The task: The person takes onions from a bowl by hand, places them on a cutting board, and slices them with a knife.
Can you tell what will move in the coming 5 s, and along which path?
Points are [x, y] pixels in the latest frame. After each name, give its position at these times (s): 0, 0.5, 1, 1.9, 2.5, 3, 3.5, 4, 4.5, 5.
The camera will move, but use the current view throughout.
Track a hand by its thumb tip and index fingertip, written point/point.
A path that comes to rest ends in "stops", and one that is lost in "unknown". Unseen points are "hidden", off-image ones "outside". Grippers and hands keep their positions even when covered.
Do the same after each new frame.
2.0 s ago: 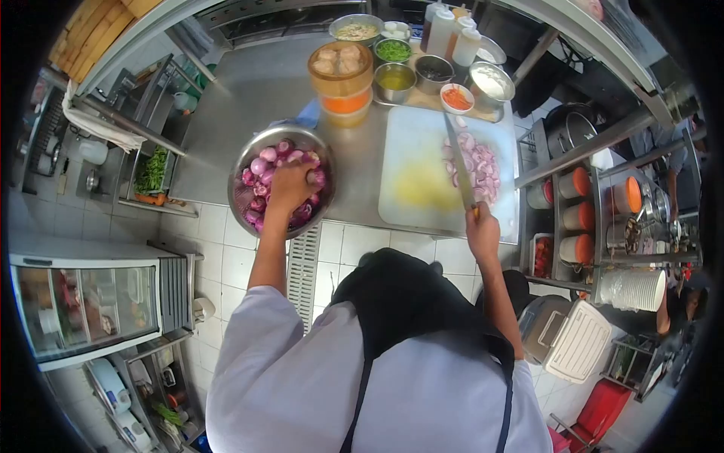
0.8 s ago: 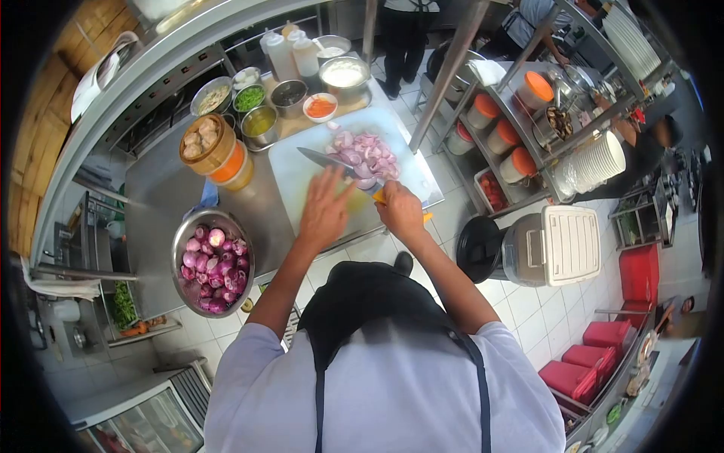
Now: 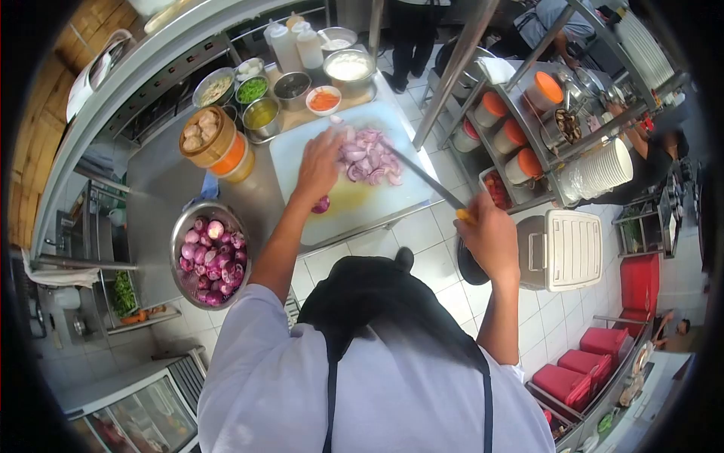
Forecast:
chef's knife with yellow handle: [436, 187] [344, 217] [347, 226] [328, 210] [357, 207] [372, 215] [365, 215] [357, 209] [346, 198] [342, 188]
peeled red onion: [320, 204] [318, 203] [321, 202] [320, 196] [330, 187] [335, 188] [325, 198] [338, 204] stops
left hand: [336, 162]/[341, 137] [314, 197]/[306, 190] [318, 198]/[311, 199] [316, 194]/[309, 191] [314, 199]/[313, 178] [337, 187]/[333, 183] [324, 206]/[331, 197] [339, 206]/[339, 198] stops
right hand: [459, 222]/[472, 208] [367, 242]/[374, 236] [371, 252]/[376, 249] [343, 229]/[345, 225] [369, 232]/[375, 231] [385, 244]/[392, 243] [379, 240]/[386, 238] [372, 229]/[376, 227] [360, 221]/[364, 217] [354, 207]/[361, 203]

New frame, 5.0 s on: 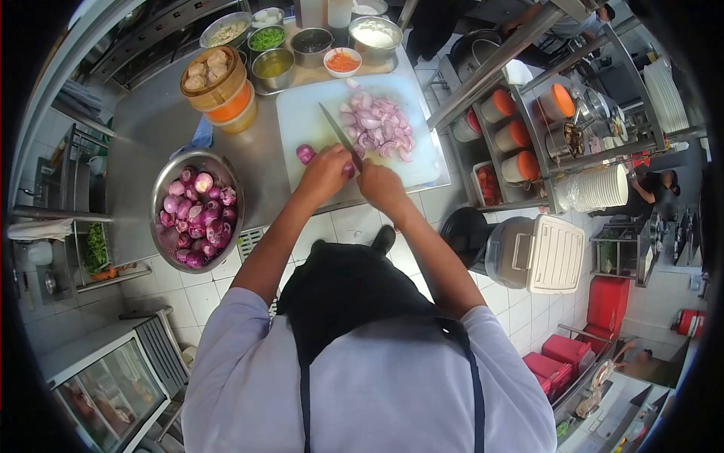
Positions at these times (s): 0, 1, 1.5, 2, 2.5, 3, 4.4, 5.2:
chef's knife with yellow handle: [353, 154] [348, 156] [348, 152] [349, 153] [347, 157] [354, 170] [342, 154] [339, 158]
right hand: [363, 177]/[369, 173] [355, 180]/[362, 175] [356, 174]/[362, 168] [357, 176]/[362, 170] [358, 183]/[362, 179] [368, 191]/[371, 189] [353, 176]/[359, 170] [351, 186]/[359, 180]

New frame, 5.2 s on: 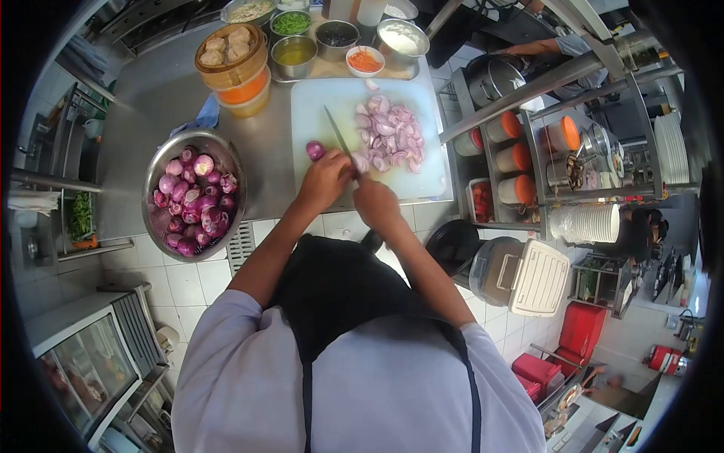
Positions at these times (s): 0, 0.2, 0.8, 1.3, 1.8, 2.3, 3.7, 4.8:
chef's knife with yellow handle: [351, 161] [351, 154] [350, 155] [357, 167] [350, 164] [368, 159] [362, 173] [354, 163]
red onion half: [316, 149] [316, 149] [316, 149] [316, 149] [316, 149] [316, 149] [347, 172] [347, 171]
right hand: [359, 191]/[367, 186] [356, 178]/[365, 172] [357, 178]/[364, 175] [365, 189]/[372, 185] [359, 194]/[365, 193] [371, 181]/[380, 179] [371, 194]/[376, 191] [363, 186]/[368, 180]

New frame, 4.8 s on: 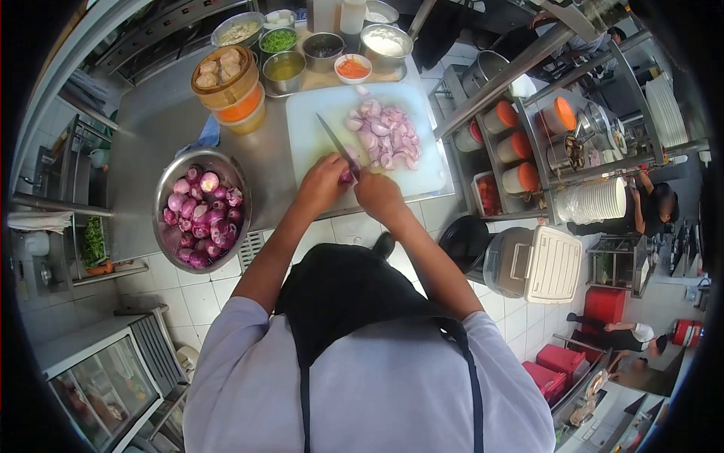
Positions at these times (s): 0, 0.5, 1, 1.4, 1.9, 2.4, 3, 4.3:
chef's knife with yellow handle: [351, 165] [350, 167] [368, 147] [346, 162] [355, 173] [342, 160] stops
left hand: [345, 183]/[346, 174] [344, 183]/[344, 173] [337, 176]/[328, 162] [342, 186]/[342, 169] stops
right hand: [361, 186]/[366, 181] [358, 189]/[363, 184] [374, 171]/[380, 167] [357, 185]/[362, 181] [367, 192]/[370, 189] [354, 187]/[359, 181] [354, 183]/[362, 178] [352, 181]/[361, 174]

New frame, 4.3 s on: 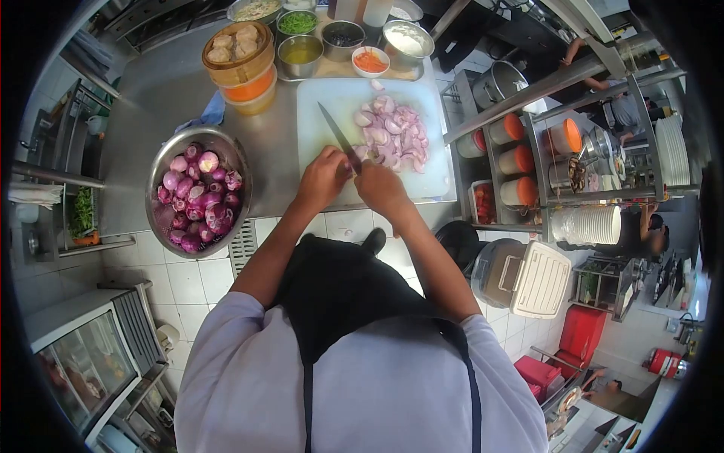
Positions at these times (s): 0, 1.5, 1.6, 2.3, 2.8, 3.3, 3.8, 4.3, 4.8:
right hand: [359, 178]/[368, 172] [364, 189]/[369, 189] [361, 190]/[366, 190] [359, 184]/[368, 181] [354, 182]/[362, 176] [359, 187]/[367, 183] [360, 188]/[367, 182] [360, 188]/[368, 183] [360, 191]/[364, 188]

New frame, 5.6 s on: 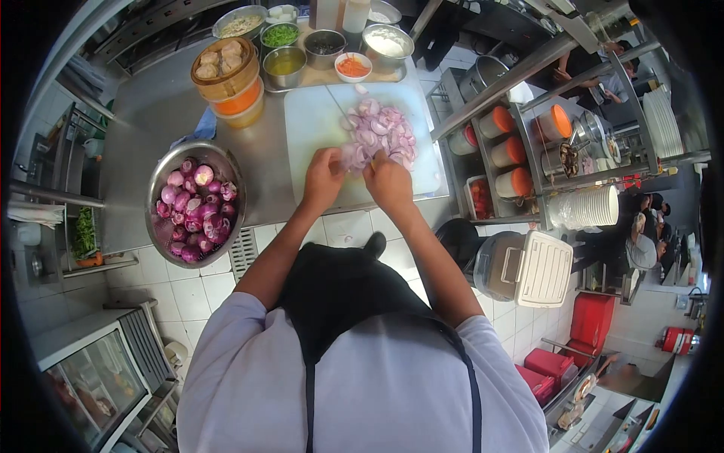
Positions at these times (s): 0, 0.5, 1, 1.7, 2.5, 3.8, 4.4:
chef's knife with yellow handle: [362, 145] [383, 158] [421, 183] [379, 152] [382, 159] [402, 167] [455, 203]
peeled red onion: hidden hidden hidden hidden [166, 190] [340, 173] [340, 173]
left hand: [340, 168]/[339, 154] [363, 160]/[385, 147] [337, 135]/[352, 111] [191, 215]/[186, 197] [175, 189]/[167, 185] [338, 172]/[350, 149] [367, 130]/[388, 114]
right hand: [368, 167]/[379, 163] [398, 179]/[409, 170] [443, 222]/[450, 218] [396, 166]/[403, 165] [388, 174]/[387, 181] [404, 178]/[404, 189] [461, 228]/[461, 239]

